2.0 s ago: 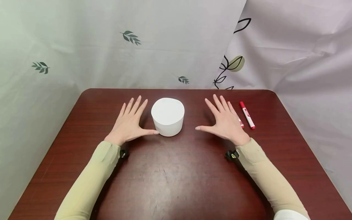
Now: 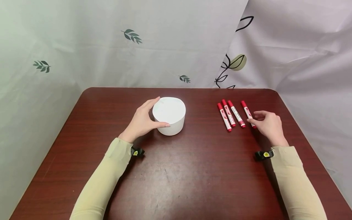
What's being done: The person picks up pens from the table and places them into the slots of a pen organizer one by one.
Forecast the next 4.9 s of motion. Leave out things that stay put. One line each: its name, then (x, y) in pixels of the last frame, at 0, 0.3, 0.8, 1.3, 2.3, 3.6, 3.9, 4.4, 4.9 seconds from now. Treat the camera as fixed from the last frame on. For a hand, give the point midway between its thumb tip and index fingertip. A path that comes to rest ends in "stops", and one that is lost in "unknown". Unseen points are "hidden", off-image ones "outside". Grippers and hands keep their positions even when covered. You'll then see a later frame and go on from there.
red and white marker: (249, 114) (248, 113) (248, 110) (245, 99) (218, 101) (188, 100) (184, 104) (181, 106) (160, 96)
right hand: (251, 117) (251, 120) (253, 115) (250, 105) (227, 106) (189, 90) (184, 96) (180, 99) (187, 101)

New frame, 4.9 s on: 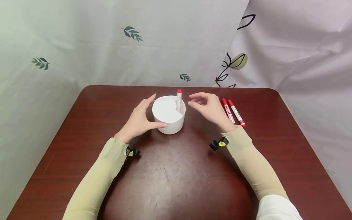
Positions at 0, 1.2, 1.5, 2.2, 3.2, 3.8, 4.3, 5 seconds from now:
red and white marker: (237, 113) (237, 113) (237, 113) (237, 113) (235, 113) (238, 111) (240, 104) (224, 100)
right hand: (187, 100) (239, 95) (245, 97) (242, 111) (240, 118) (245, 112) (250, 105) (238, 97)

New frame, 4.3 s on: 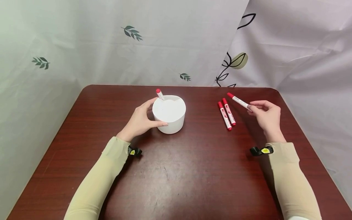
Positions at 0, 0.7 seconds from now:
red and white marker: (240, 102) (225, 97)
right hand: (250, 104) (238, 97)

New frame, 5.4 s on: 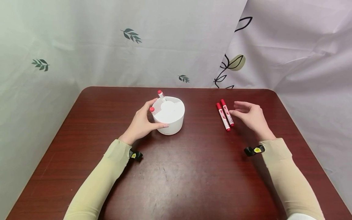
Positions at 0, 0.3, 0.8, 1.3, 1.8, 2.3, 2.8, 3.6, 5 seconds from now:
red and white marker: (227, 113) (227, 113) (227, 112) (229, 110) (238, 105) (234, 104) (226, 101) (205, 78) (182, 107)
right hand: (231, 107) (230, 113) (230, 116) (233, 113) (246, 103) (243, 100) (236, 100) (215, 75) (180, 102)

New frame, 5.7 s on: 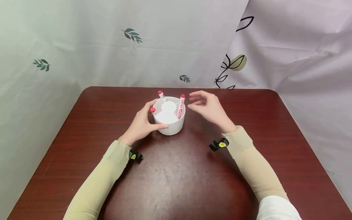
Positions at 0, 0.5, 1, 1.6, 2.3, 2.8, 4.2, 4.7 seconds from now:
red and white marker: (224, 116) (224, 116) (224, 116) (224, 116) (224, 116) (224, 118) (226, 113) (225, 98)
right hand: (187, 101) (204, 103) (218, 104) (227, 108) (227, 116) (226, 118) (234, 110) (233, 92)

